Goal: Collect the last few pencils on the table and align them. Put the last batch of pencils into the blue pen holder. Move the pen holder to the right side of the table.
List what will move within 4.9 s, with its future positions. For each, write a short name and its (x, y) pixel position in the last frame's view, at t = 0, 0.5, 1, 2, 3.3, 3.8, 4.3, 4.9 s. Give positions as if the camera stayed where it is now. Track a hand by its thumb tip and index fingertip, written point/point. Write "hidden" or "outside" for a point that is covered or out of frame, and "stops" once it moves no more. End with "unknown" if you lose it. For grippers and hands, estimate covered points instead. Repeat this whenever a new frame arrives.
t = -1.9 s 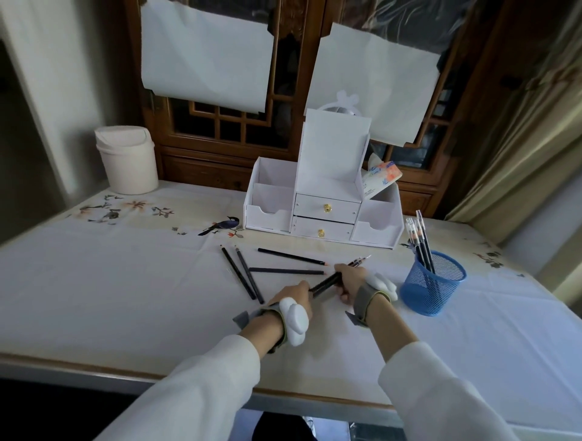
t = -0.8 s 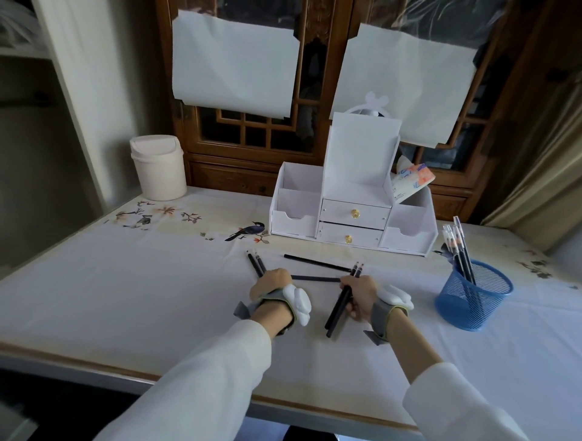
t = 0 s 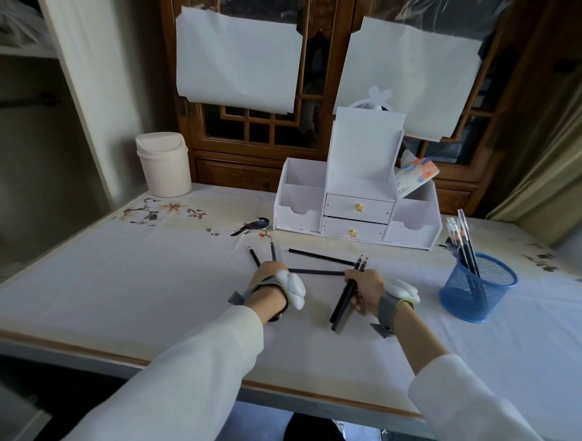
bunch of black pencils: (348, 294) (354, 277) (381, 276) (390, 284) (527, 225) (499, 248) (477, 250) (474, 252)
dark gray pencil: (274, 258) (341, 262) (376, 265) (389, 281) (528, 222) (495, 246) (474, 250) (467, 253)
left hand: (283, 283)/(279, 282) (320, 281)/(322, 290) (363, 289)/(364, 298) (393, 308)/(398, 310) (473, 302)/(471, 264) (469, 305)/(465, 270) (402, 271)/(391, 252) (287, 272)/(278, 263)
right hand: (346, 277)/(348, 285) (350, 255)/(355, 268) (373, 250)/(378, 264) (387, 260)/(377, 261) (519, 222)/(513, 212) (492, 252)/(483, 236) (495, 226)/(480, 215) (333, 250)/(327, 245)

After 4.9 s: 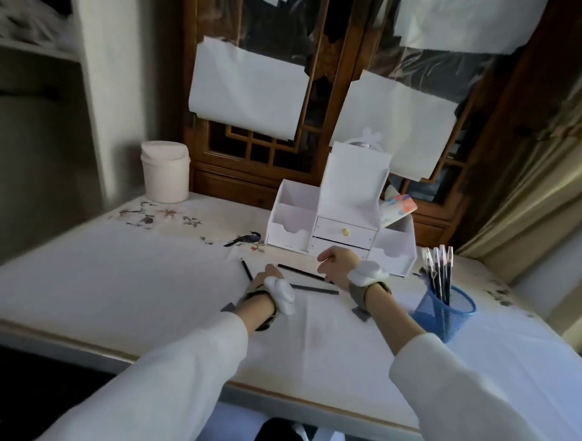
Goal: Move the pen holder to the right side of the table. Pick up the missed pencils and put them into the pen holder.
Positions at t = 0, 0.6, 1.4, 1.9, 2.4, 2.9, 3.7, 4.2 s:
black pencil: (250, 276) (250, 276) (233, 264) (233, 266) (234, 268) (243, 277) stops
clear pencil cap: hidden hidden hidden hidden (259, 269) (285, 268) (274, 267) (273, 270)
left hand: (279, 284)/(270, 276) (250, 296)/(247, 295) (219, 276)/(215, 281) (219, 275)/(211, 287) (218, 275)/(218, 285) (223, 281)/(224, 287) stops
right hand: (323, 268)/(318, 263) (262, 300)/(269, 308) (247, 286)/(259, 282) (243, 279)/(248, 276) (254, 271)/(250, 270) (291, 260)/(287, 263) (286, 265)/(278, 261) (284, 267)/(276, 266)

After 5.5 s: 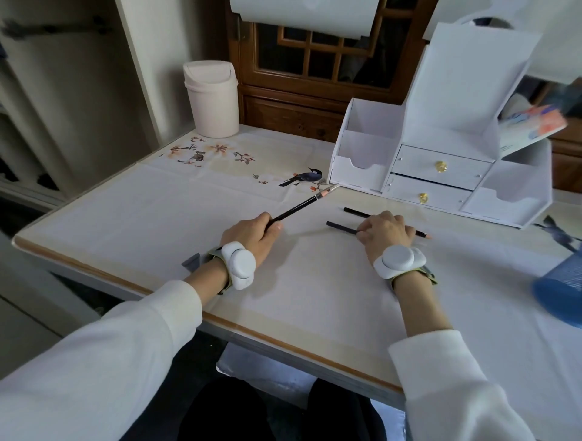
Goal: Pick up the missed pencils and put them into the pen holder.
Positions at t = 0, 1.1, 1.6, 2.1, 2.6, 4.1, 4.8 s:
black pencil: (293, 210) (329, 214) (322, 204) (323, 203) (323, 202) (326, 212) (333, 214)
dark gray pencil: (366, 235) (344, 236) (348, 224) stops
clear pencil cap: (330, 189) (363, 197) (353, 179) (353, 178) (353, 177) (364, 190) (371, 198)
clear pencil cap: hidden hidden hidden (404, 224) (400, 223) (398, 225) (388, 223)
left hand: (278, 219)/(262, 231) (310, 225)/(301, 233) (306, 219)/(299, 228) (307, 219)/(303, 229) (306, 220)/(305, 230) (308, 229)/(313, 233) (315, 225)/(308, 228)
right hand: (365, 231)/(361, 230) (350, 239)/(354, 235) (418, 236)/(412, 234) (414, 226)/(409, 221) (412, 226)/(404, 219) (403, 224)/(398, 226) (404, 217)/(394, 215)

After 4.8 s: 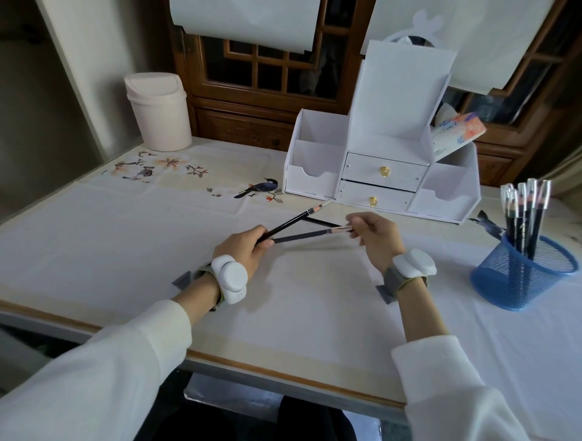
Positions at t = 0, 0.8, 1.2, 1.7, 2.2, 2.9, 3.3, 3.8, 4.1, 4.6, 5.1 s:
black pencil: (287, 224) (275, 210) (271, 206) (284, 219) (270, 200) (270, 202) (271, 200) (271, 200) (271, 201) (271, 202) (271, 207)
dark gray pencil: (301, 236) (284, 213) (279, 206) (288, 220) (274, 205) (275, 205) (277, 204) (276, 205) stops
black pencil: (341, 228) (336, 228) (308, 236) (304, 246) (296, 231) (296, 230) (296, 232) (296, 231) (296, 232) stops
clear pencil cap: (323, 206) (300, 182) (296, 177) (317, 192) (289, 164) (292, 164) (291, 164) (289, 163) (291, 165) (293, 166) (298, 171)
clear pencil cap: (342, 229) (316, 187) (309, 178) (318, 200) (296, 175) (296, 175) (297, 175) (296, 175) (296, 176) stops
clear pencil cap: hidden hidden hidden hidden hidden hidden (367, 204) (362, 215) (348, 220) (339, 221) (331, 228)
left hand: (270, 236)/(264, 240) (274, 234)/(256, 243) (278, 248)/(263, 232) (272, 248)/(255, 250) (265, 238)/(255, 245) stops
right hand: (355, 222)/(347, 220) (369, 234)/(364, 235) (340, 239)/(338, 240) (326, 247)/(324, 247) (369, 247)/(390, 231) (379, 221)/(375, 221) (371, 211)/(366, 202) (359, 219)/(360, 209) (359, 214)/(356, 211) (348, 219)/(345, 216) (337, 225)/(333, 228)

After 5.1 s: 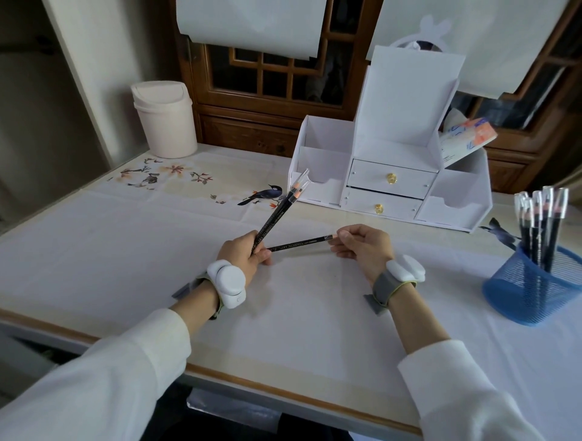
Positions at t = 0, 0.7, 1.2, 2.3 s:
black pencil: (274, 215) (305, 224) (382, 235) outside
dark gray pencil: (278, 216) (310, 227) (386, 238) outside
black pencil: (298, 244) (314, 238) (390, 240) outside
clear pencil cap: (301, 177) (332, 190) (397, 168) outside
clear pencil cap: (303, 185) (335, 202) (407, 174) outside
clear pencil cap: (335, 236) (348, 216) (415, 178) outside
left hand: (263, 249)/(253, 254) (285, 257)/(285, 249) (389, 268)/(375, 271) (525, 279)/(537, 263)
right hand: (341, 233)/(336, 236) (320, 218)/(331, 206) (381, 198)/(375, 202) outside

